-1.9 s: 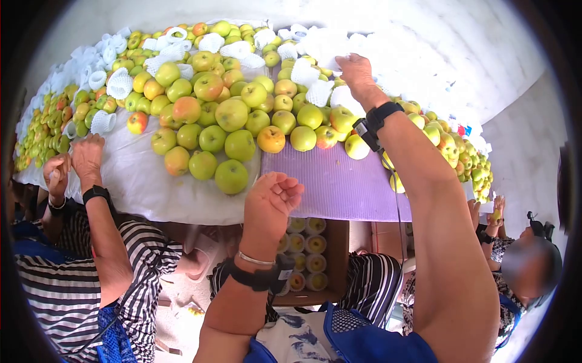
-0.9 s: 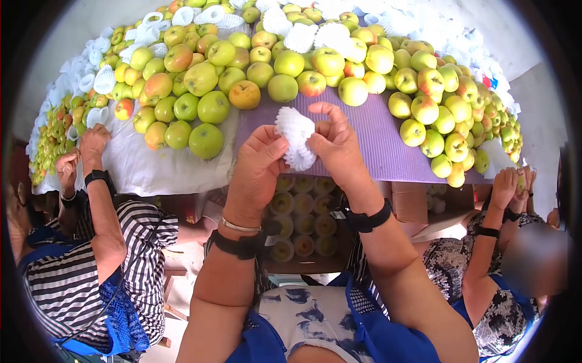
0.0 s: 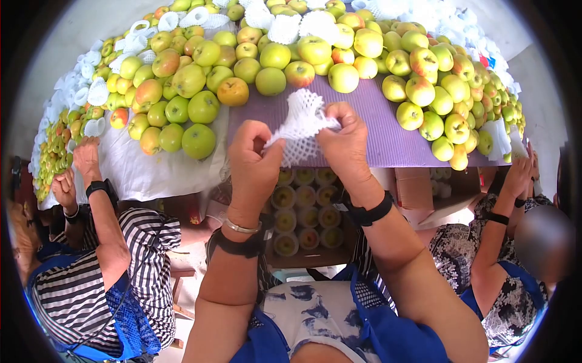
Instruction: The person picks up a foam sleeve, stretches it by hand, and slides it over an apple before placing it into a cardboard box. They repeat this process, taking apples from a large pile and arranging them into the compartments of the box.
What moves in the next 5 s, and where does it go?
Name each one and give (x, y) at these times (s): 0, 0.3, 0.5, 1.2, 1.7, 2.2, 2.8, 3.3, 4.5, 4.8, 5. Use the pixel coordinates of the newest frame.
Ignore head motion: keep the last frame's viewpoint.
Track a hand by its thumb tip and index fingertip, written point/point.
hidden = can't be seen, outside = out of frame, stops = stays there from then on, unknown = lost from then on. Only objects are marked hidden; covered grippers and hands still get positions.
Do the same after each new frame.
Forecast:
white foam net sleeve: (301, 127) (319, 120) (303, 127) (267, 150) (244, 173) (226, 208) (233, 186) (245, 151) (248, 141) (258, 139) (266, 135)
left hand: (282, 143)/(270, 138) (296, 151)/(288, 147) (273, 129)/(292, 130) (247, 124)/(257, 116) (190, 128)/(212, 149) (130, 166)/(160, 200) (160, 145)/(175, 171) (174, 136)/(212, 116) (203, 131)/(217, 122) (213, 129)/(225, 121) (223, 124)/(233, 117)
right hand: (313, 128)/(322, 119) (339, 115)/(341, 101) (326, 127)/(323, 111) (268, 183)/(263, 150) (253, 194)/(254, 190) (238, 230)/(244, 218) (248, 210)/(255, 198) (278, 171)/(272, 170) (415, 93)/(444, 83) (420, 69)/(453, 59) (412, 67)/(437, 56)

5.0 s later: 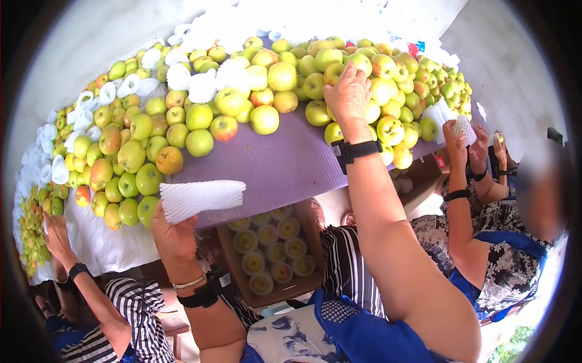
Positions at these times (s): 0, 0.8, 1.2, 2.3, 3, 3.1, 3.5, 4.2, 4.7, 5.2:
white foam net sleeve: (201, 199) (207, 190) (203, 187) (187, 186) (201, 192) (206, 190) (207, 180) (211, 176) (214, 179) (214, 190)
red-blushed yellow apple: (336, 75) (282, 135) (263, 142) (213, 214) (220, 192) (223, 189) (223, 183) (225, 181) (217, 189) (224, 188)
left hand: (163, 199)/(170, 189) (178, 196)/(183, 189) (178, 197)/(181, 189) (186, 191)/(181, 194) (190, 191)/(191, 189) (198, 192)/(197, 191) (201, 190)/(200, 185) (216, 197)/(205, 189) (205, 191)/(203, 176) (201, 197)/(200, 198)
right hand: (328, 88)/(351, 67) (302, 125)/(273, 119) (286, 135)/(256, 124) (226, 230)/(200, 189) (217, 208)/(213, 186) (218, 208)/(222, 182) (220, 202)/(230, 165) (223, 197)/(228, 160) (220, 206)/(211, 163) (222, 201)/(219, 164)

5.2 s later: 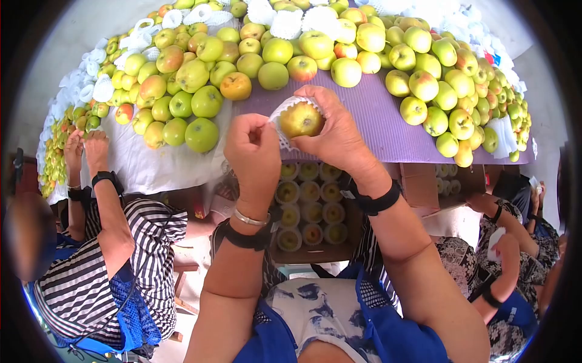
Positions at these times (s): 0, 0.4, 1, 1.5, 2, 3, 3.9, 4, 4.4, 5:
white foam net sleeve: (287, 120) (289, 110) (280, 112) (292, 119) (299, 121) (269, 111) (283, 121) (287, 122) (300, 136) (303, 117)
red-blushed yellow apple: (299, 121) (286, 117) (271, 118) (282, 124) (289, 126) (274, 108) (287, 117) (292, 118) (306, 138) (304, 108)
left hand: (271, 124)/(269, 125) (277, 123)/(268, 103) (265, 122)/(265, 99) (276, 124)/(273, 104) (287, 129)/(278, 103) (251, 126)/(257, 102) (254, 117)/(271, 93) (261, 121)/(276, 97) (274, 137)/(288, 107) (277, 121)/(291, 97)
right hand: (293, 134)/(301, 94) (289, 135)/(296, 90) (326, 89)/(330, 85) (318, 99)/(312, 99) (309, 102)/(308, 96) (276, 140)/(271, 130) (300, 108)/(308, 100) (301, 108)/(302, 95) (319, 93)/(307, 101) (335, 88)/(326, 92)

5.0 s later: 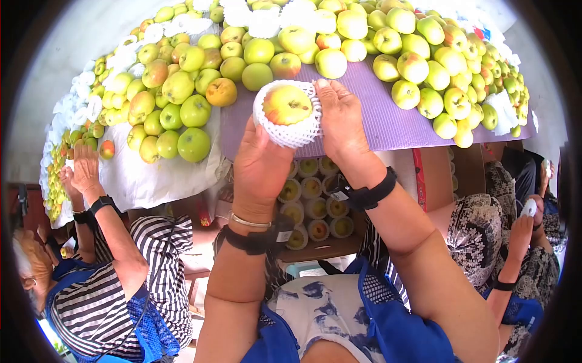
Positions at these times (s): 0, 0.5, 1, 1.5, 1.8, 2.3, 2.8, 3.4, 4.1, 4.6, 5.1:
white foam net sleeve: (287, 116) (270, 124) (282, 140) (354, 237) (310, 205) hidden hidden hidden hidden hidden hidden
red-blushed yellow apple: (287, 107) (272, 115) (294, 133) (363, 233) (314, 197) hidden hidden hidden hidden hidden hidden
left hand: (259, 125)/(273, 98) (231, 119)/(257, 101) (231, 120)/(267, 119) (183, 135)/(218, 126) (167, 147)/(198, 135) (147, 167)/(179, 147) (144, 170)/(177, 161) (160, 160)/(191, 150) (151, 169)/(183, 155) (168, 152)/(194, 139) (169, 152)/(192, 142)
right hand: (317, 82)/(308, 87) (296, 117)/(296, 67) (293, 160)/(266, 108) (363, 266)/(349, 195) (302, 208)/(306, 187) (300, 144)/(301, 133) (294, 143)/(296, 133) (294, 142)/(295, 134) (296, 141)/(296, 135) (303, 151)/(305, 147) (261, 134)/(264, 130)

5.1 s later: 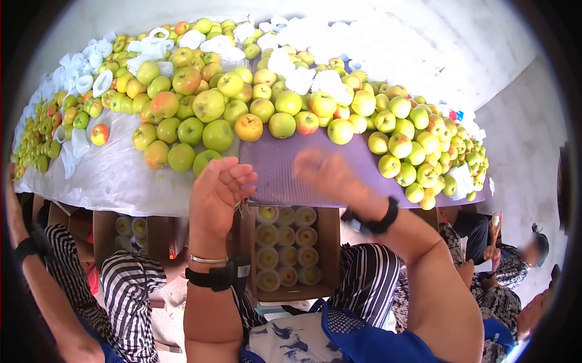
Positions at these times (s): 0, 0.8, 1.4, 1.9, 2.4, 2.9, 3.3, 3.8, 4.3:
white foam net sleeve: (329, 85) (317, 118) (305, 166) (290, 170) (296, 163) (304, 168) (311, 174) (295, 161) (301, 169)
left hand: (208, 162)/(234, 162) (240, 159)/(258, 157) (297, 175)/(288, 175) (283, 169)/(274, 175) (297, 175)/(293, 180) (302, 167)/(302, 168) (307, 178)/(308, 180) (297, 167)/(296, 159) (289, 164)/(289, 164)
right hand: (300, 174)/(300, 172) (349, 122)/(337, 119) (316, 166)/(305, 165) (314, 180)/(313, 173) (303, 181)/(307, 171) (320, 168)/(317, 166) (325, 162)/(318, 161) (310, 174)/(308, 170) (330, 162)/(334, 151)

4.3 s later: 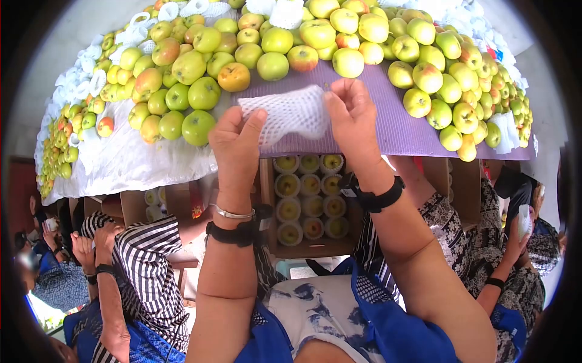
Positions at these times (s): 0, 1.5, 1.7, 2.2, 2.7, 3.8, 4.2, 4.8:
white foam net sleeve: (286, 114) (265, 141) (258, 153) (277, 175) (281, 184) (261, 136) (245, 123) (237, 121)
yellow-green apple: (348, 62) (348, 62) (348, 62) (348, 62) (348, 62) (348, 62) (348, 62) (343, 90)
left hand: (262, 112)/(264, 112) (263, 121)/(267, 108) (251, 124)/(265, 126) (182, 159)/(235, 192) (157, 173)/(216, 212) (236, 130)/(240, 118) (217, 124)/(220, 112) (205, 122)/(211, 111)
right hand: (321, 100)/(327, 86) (276, 172)/(268, 162) (264, 175)/(270, 170) (264, 178)/(278, 170) (270, 184)/(280, 176) (298, 147)/(295, 139) (362, 64)/(366, 53) (340, 94)/(345, 72)

